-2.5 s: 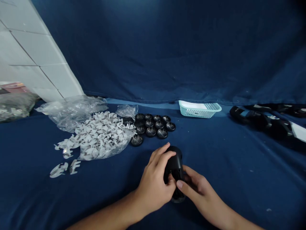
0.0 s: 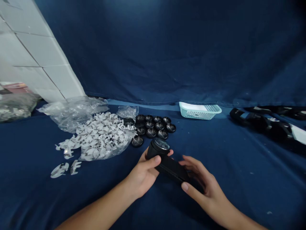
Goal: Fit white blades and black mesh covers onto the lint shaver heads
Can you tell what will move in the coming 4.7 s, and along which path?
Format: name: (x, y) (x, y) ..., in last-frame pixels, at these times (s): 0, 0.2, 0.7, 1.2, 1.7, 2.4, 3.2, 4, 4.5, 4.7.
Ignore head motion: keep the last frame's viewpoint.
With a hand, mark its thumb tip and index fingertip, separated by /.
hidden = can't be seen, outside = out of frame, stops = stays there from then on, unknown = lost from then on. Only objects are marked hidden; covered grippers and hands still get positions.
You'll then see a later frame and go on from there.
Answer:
black lint shaver with silver mesh head: (170, 164) (175, 165) (182, 173) (183, 171) (174, 163) (178, 159) (183, 173) (176, 158) (181, 166) (182, 171)
left hand: (162, 157)/(162, 149) (172, 168)/(167, 149) (183, 185)/(174, 155) (182, 179)/(173, 154) (171, 162)/(166, 150) (176, 175)/(169, 148) (186, 193)/(181, 157) (170, 161)/(165, 148) (180, 177)/(173, 153) (185, 191)/(177, 154)
right hand: (184, 182)/(184, 158) (188, 177)/(191, 155) (184, 185)/(184, 159) (183, 184)/(185, 159) (187, 175)/(189, 155) (193, 166)/(194, 149) (184, 182)/(183, 160) (192, 165)/(190, 148) (187, 175)/(187, 147) (183, 180)/(182, 151)

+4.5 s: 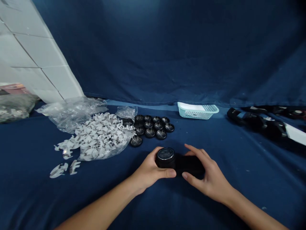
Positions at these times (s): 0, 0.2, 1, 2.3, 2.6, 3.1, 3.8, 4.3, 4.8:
black lint shaver with silver mesh head: (179, 164) (180, 169) (172, 159) (142, 157) (148, 166) (144, 151) (153, 160) (156, 164) (155, 166)
left hand: (178, 175)/(171, 152) (182, 188)/(175, 153) (165, 152)/(163, 147) (135, 134)/(153, 146) (141, 136)/(161, 159) (139, 135)/(151, 142) (155, 150)/(163, 157) (158, 154)/(166, 157) (159, 157)/(167, 161)
right hand: (185, 173)/(185, 145) (181, 178)/(180, 149) (189, 167)/(186, 152) (187, 164)/(185, 161) (188, 162)/(185, 160) (192, 154)/(191, 151) (164, 157)/(162, 142) (166, 160)/(163, 145) (168, 160)/(164, 144)

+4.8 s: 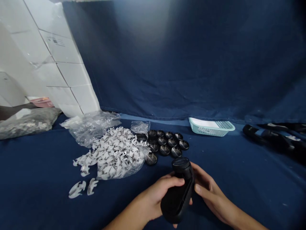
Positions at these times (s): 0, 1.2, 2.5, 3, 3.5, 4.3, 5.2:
black lint shaver with silver mesh head: (179, 190) (183, 195) (181, 184) (178, 174) (175, 173) (171, 172) (178, 177)
left hand: (183, 180)/(191, 185) (185, 185)/(192, 185) (171, 163)/(195, 187) (169, 159)/(189, 173) (168, 158)/(187, 170) (166, 157)/(183, 165) (172, 161)/(193, 172)
right hand: (195, 185)/(186, 165) (197, 203)/(184, 171) (192, 192)/(197, 162) (191, 178)/(189, 170) (189, 179)/(186, 169) (193, 192)/(183, 166) (193, 182)/(191, 179)

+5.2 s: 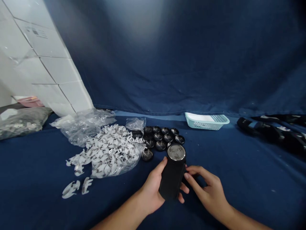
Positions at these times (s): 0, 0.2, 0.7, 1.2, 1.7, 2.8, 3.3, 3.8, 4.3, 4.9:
black lint shaver with silver mesh head: (173, 172) (173, 172) (173, 173) (173, 173) (172, 174) (173, 176) (172, 174) (176, 186) (175, 185) (175, 172)
left hand: (167, 157)/(187, 166) (167, 157)/(187, 166) (167, 158)/(186, 165) (167, 160)/(184, 164) (167, 160)/(184, 165) (166, 161)/(188, 172) (165, 161)/(187, 170) (171, 168)/(197, 180) (168, 170)/(190, 190) (167, 156)/(187, 169)
right hand: (187, 176)/(185, 173) (187, 177)/(184, 173) (187, 175)/(183, 171) (186, 173)/(181, 169) (187, 174)/(182, 171) (186, 181)/(180, 166) (186, 181)/(178, 168) (187, 185)/(184, 161) (186, 184)/(182, 165) (185, 170)/(180, 168)

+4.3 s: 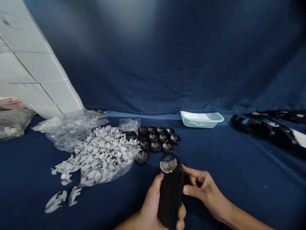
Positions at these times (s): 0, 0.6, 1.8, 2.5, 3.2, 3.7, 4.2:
black lint shaver with silver mesh head: (171, 190) (171, 176) (168, 183) (169, 183) (171, 179) (173, 177) (177, 171)
left hand: (164, 173)/(186, 195) (162, 160)/(183, 172) (162, 167)/(181, 178) (162, 165)/(181, 177) (160, 162)/(181, 170) (165, 165)/(170, 158) (173, 182)/(172, 158)
right hand: (182, 189)/(178, 168) (180, 174)/(176, 171) (181, 182)/(175, 178) (181, 178)/(178, 175) (184, 176)/(179, 173) (185, 178)/(181, 179) (189, 186)/(186, 165)

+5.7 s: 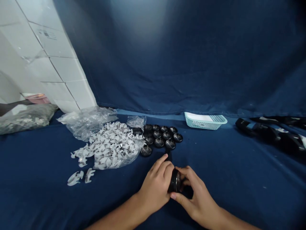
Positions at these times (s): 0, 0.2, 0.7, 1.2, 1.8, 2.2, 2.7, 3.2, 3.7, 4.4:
black lint shaver with silver mesh head: (174, 179) (174, 180) (175, 170) (173, 160) (165, 161) (170, 160) (177, 159) (184, 158) (185, 161) (188, 170)
left hand: (170, 185)/(176, 169) (172, 184)/(176, 170) (176, 177)/(177, 161) (175, 169)/(178, 162) (174, 173)/(171, 165) (166, 164)/(165, 159) (158, 158)/(156, 152) (186, 176)/(182, 149) (179, 167)/(176, 143) (180, 164)/(176, 141)
right hand: (173, 194)/(174, 172) (174, 196)/(174, 173) (176, 183)/(177, 163) (172, 162)/(173, 161) (163, 166)/(166, 163) (157, 160)/(160, 157) (145, 151)/(150, 148) (199, 147)/(188, 150) (196, 170)/(190, 157) (188, 200)/(188, 154)

